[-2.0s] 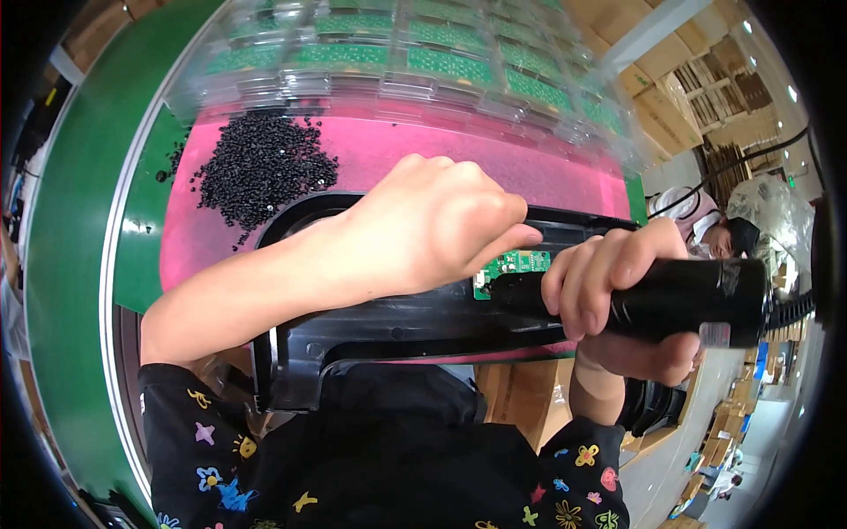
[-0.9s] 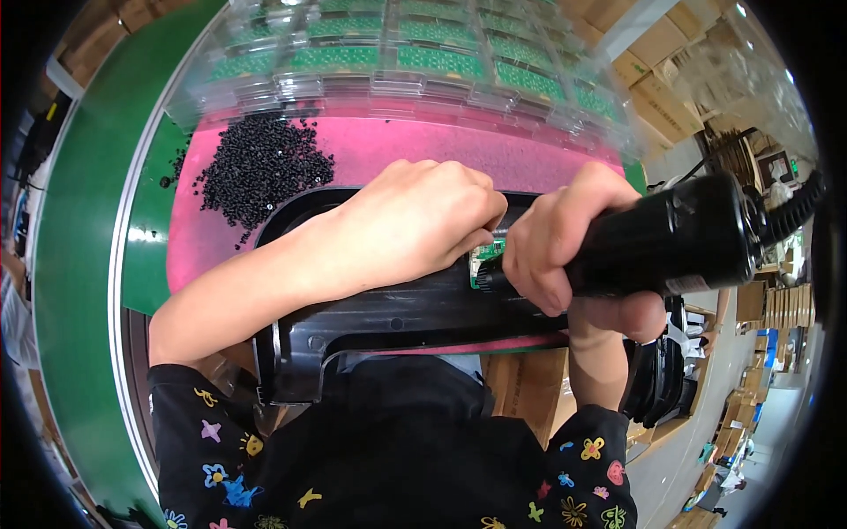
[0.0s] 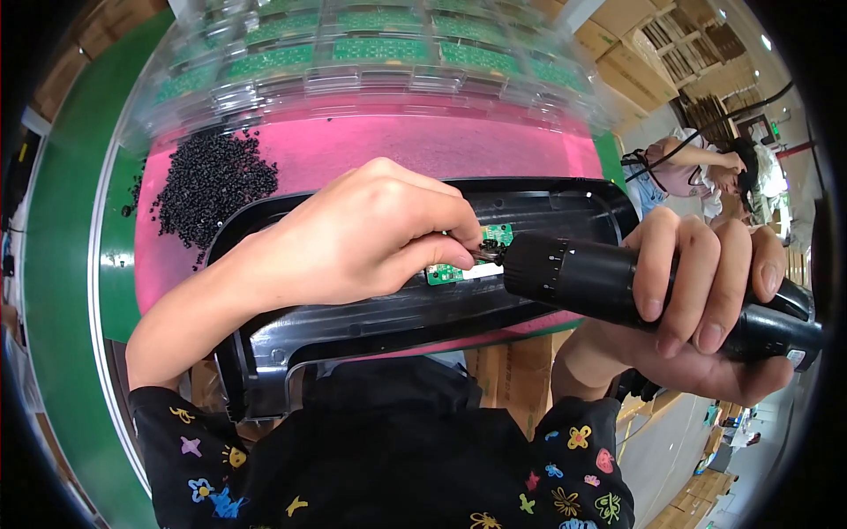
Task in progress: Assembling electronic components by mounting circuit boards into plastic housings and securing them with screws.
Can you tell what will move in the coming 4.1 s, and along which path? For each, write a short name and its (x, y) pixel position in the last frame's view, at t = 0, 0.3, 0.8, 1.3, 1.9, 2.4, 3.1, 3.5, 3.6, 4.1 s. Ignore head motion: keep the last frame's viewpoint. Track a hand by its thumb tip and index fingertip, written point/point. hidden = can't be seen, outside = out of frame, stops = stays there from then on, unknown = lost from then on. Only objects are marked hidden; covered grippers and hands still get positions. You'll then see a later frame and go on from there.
black electric screwdriver: (655, 294) (672, 278) (657, 237) (639, 226) (642, 229) (644, 221) (657, 242) (647, 228) (644, 228) (628, 211)
black plastic housing: (417, 294) (417, 294) (417, 294) (417, 294) (417, 294) (417, 294) (417, 294) (417, 294) (417, 294) (404, 267)
left hand: (459, 264)/(460, 241) (442, 268)/(464, 226) (425, 257)/(444, 223) (419, 257)/(437, 222) (418, 257)/(438, 223) (420, 256)/(438, 225) (423, 257)/(437, 230) (429, 255)/(441, 227) (436, 255)/(445, 228) (314, 217)/(314, 183)
right hand: (772, 397)/(768, 287) (756, 340)/(709, 239) (702, 268)/(640, 194) (672, 258)/(623, 188) (674, 263)/(623, 194) (680, 254)/(626, 191) (718, 269)/(647, 201) (700, 252)/(631, 190) (692, 248)/(626, 192) (691, 197)/(634, 181)

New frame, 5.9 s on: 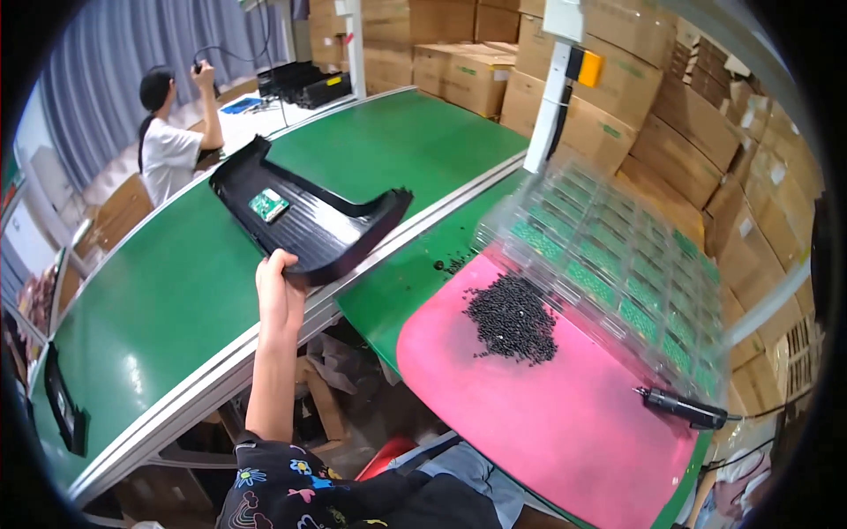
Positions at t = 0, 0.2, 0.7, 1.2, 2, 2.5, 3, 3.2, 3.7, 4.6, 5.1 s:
black plastic housing: (304, 218) (269, 227) (256, 250) stops
green circuit board: (269, 205) (241, 224) (235, 239) stops
black plastic housing: hidden hidden outside outside (576, 466) (563, 471) (541, 473) (562, 472) (566, 460) stops
green circuit board: (685, 242) (685, 242) (685, 242) (685, 242) (685, 242) (685, 242) (681, 241) (695, 225) (672, 354) (635, 453) (637, 451)
left hand: (297, 258)/(297, 246) (273, 244)/(275, 245) (417, 267)/(411, 234) (518, 296)/(529, 288) (599, 392)/(617, 368) (562, 397)/(583, 391) (573, 406)/(585, 398) (571, 402)/(588, 397) (633, 387)/(651, 381) (580, 455)/(613, 432) (576, 455)/(612, 433)

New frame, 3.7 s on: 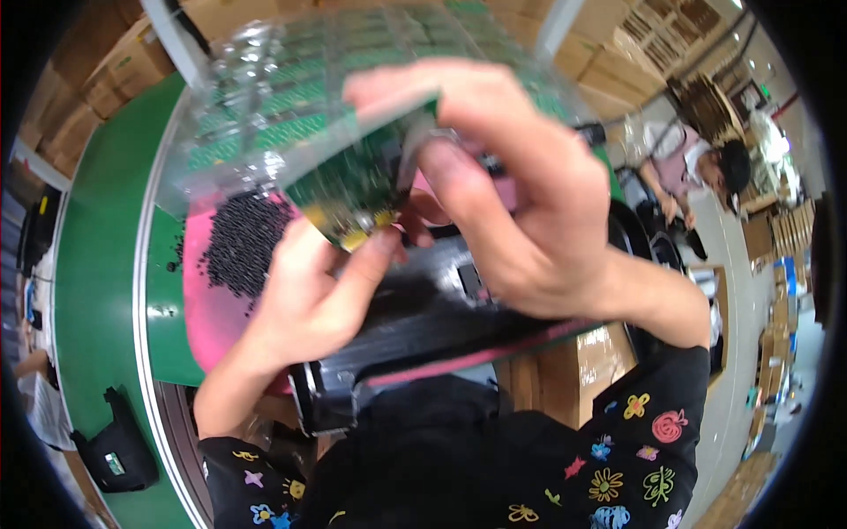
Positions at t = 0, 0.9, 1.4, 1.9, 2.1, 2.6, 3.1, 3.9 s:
black electric screwdriver: (589, 134) (589, 134) (589, 134) (589, 134) (589, 134) (589, 134) (528, 154) (560, 165)
green circuit board: (360, 175) (496, 277) (496, 276) (499, 276) stops
left hand: (389, 238)/(413, 205) (449, 311)/(462, 259) (445, 314)/(463, 260) (440, 269)/(434, 219) (284, 305)/(240, 281) (259, 368)/(225, 366) (373, 339)/(370, 320) (454, 240)/(453, 218)
right hand: (436, 147)/(405, 89) (532, 296)/(524, 245) (533, 300)/(523, 244) (536, 298)/(528, 240) (540, 296)/(531, 236) (584, 257)/(585, 229) (579, 139)/(588, 120) (663, 146)/(601, 90)

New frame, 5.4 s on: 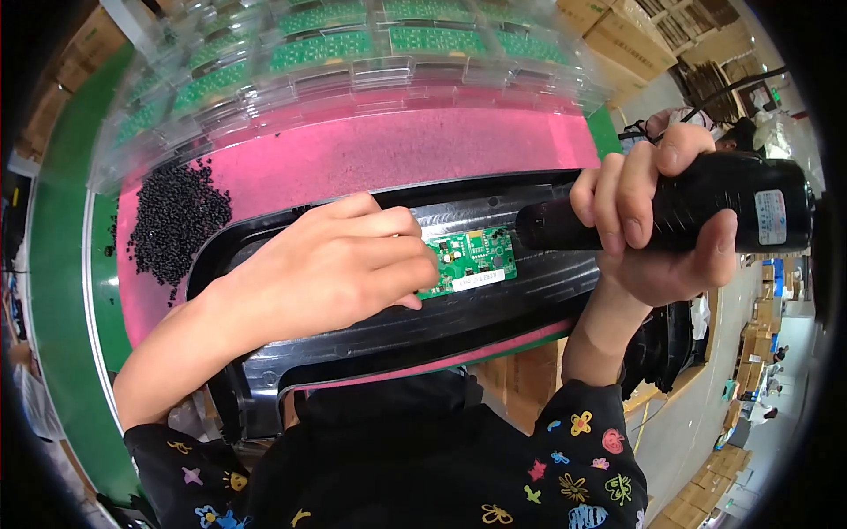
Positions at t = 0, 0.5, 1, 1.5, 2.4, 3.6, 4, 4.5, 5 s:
black electric screwdriver: (668, 208) (645, 189) (636, 197) (598, 261) (661, 237) (572, 281) (434, 298) (471, 277) (453, 287)
left hand: (406, 305)/(407, 281) (391, 288)/(416, 269) (382, 286)/(415, 263) (422, 277)/(414, 258) (426, 273)/(431, 254) (399, 267)/(417, 246) (404, 262)/(407, 235) (398, 254)/(407, 229) (399, 258)/(399, 236)
right hand: (748, 233)/(669, 145) (707, 198)/(622, 133) (737, 207)/(665, 137) (758, 301)/(721, 217) (755, 296)/(699, 181) (801, 358)/(786, 206) (764, 408)/(764, 236) (768, 393)/(764, 238) (759, 397)/(742, 225)

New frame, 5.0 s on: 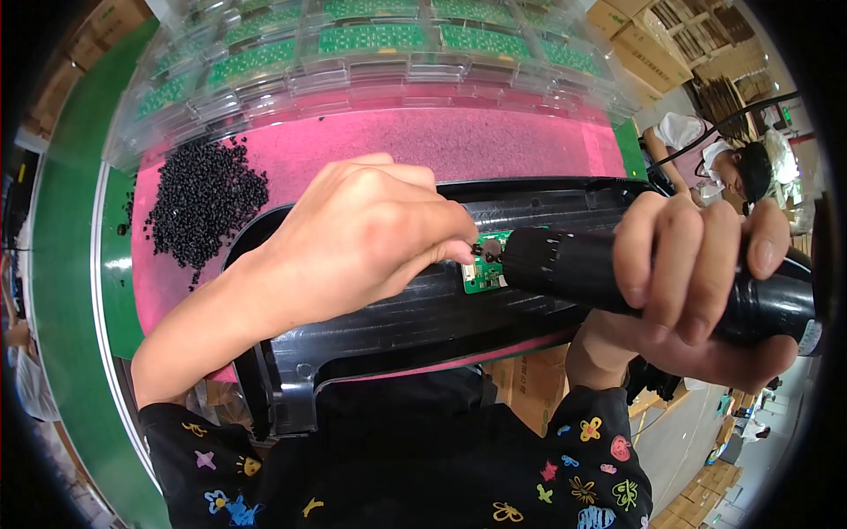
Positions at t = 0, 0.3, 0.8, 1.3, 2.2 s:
black electric screwdriver: (662, 282) (648, 236) (630, 187) (657, 257) (648, 290)
left hand: (452, 253)/(455, 232) (447, 203)/(437, 192) (447, 216)/(433, 201) (447, 257)/(445, 234) (464, 236)/(443, 228)
right hand: (771, 388)/(767, 250) (764, 278)/(656, 144) (671, 215)/(562, 128) (777, 320)/(725, 200) (687, 414)/(624, 243)

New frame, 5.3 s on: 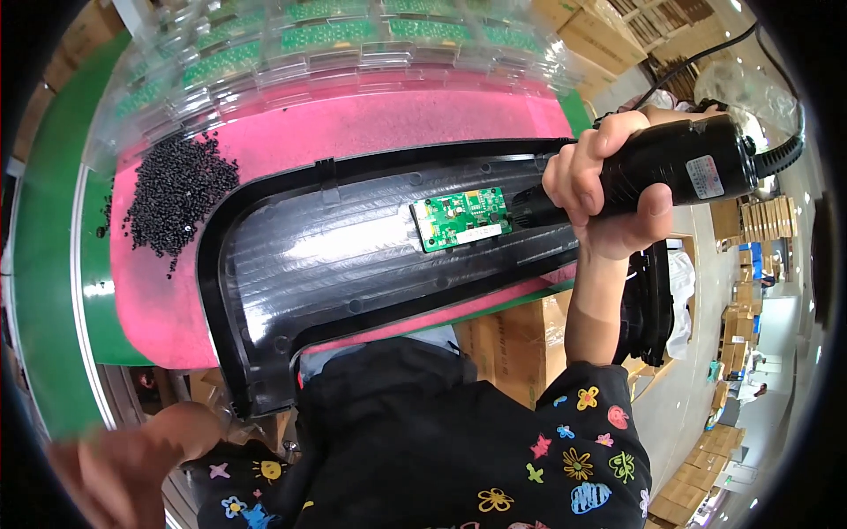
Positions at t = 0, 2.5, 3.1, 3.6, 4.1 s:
black electric screwdriver: (642, 168) (510, 83) stops
black plastic housing: hidden (543, 201) (404, 221) (417, 237) (374, 214)
right hand: (670, 198)/(601, 136) (585, 265)/(584, 247) (442, 233)/(429, 217) outside outside

